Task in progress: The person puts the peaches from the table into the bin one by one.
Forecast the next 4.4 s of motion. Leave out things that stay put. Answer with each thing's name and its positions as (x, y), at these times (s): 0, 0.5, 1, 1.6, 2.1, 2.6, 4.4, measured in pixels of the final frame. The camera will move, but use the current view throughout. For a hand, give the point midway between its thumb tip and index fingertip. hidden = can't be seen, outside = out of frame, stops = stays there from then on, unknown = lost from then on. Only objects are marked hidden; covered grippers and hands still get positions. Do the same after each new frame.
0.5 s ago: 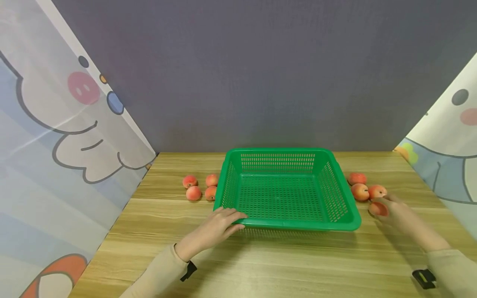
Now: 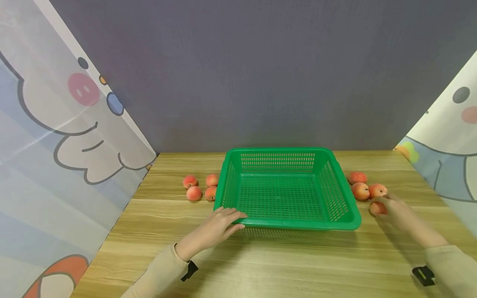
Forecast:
pink-orange peach: hidden (381, 198) (369, 162) (317, 141) (285, 141) (262, 150) (246, 175)

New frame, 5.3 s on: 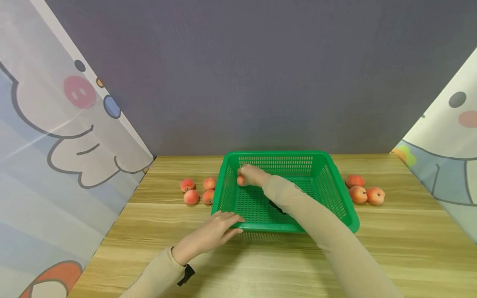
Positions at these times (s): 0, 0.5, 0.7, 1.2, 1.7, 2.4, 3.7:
right hand: (238, 182) (237, 179) (237, 176) (238, 173) (243, 175) (275, 171) (358, 164)

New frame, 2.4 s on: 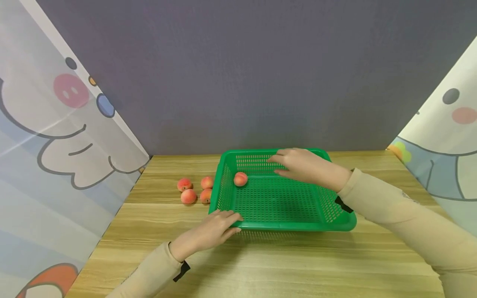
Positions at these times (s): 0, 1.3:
right hand: (274, 170) (355, 162)

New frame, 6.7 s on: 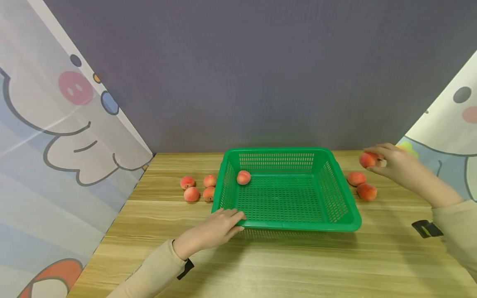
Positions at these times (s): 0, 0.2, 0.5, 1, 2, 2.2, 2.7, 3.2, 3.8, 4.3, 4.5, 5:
pink-orange peach: (368, 159) (361, 156) (349, 149) (320, 142) (270, 154) (265, 156) (254, 164) (245, 172) (242, 183) (240, 190) stops
right hand: (374, 161) (367, 158) (354, 152) (321, 145) (269, 158) (263, 161) (252, 167) (242, 176) (239, 188) (238, 196) stops

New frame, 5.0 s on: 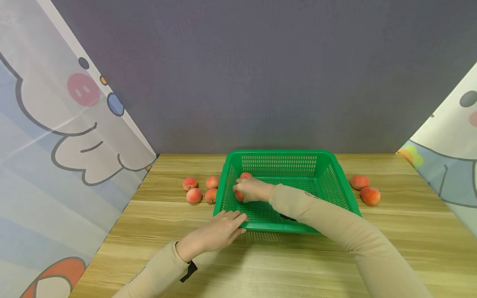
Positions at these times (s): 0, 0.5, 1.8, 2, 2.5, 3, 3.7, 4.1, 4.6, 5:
right hand: (237, 199) (237, 200) (238, 200) (238, 198) (240, 191) (246, 188) (275, 180) (297, 167) (331, 160) (355, 161)

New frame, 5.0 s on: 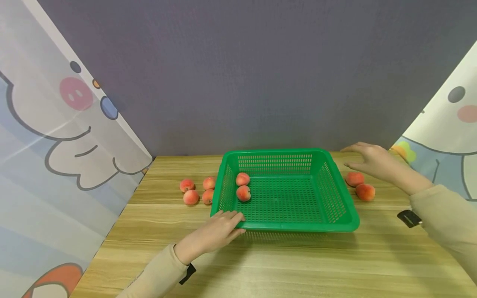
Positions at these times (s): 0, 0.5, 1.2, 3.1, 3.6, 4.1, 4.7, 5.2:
red-orange peach: (365, 192) (365, 192) (365, 192) hidden (362, 191) (364, 187) (367, 178) (365, 171)
right hand: (350, 159) (362, 167) (367, 181) unknown

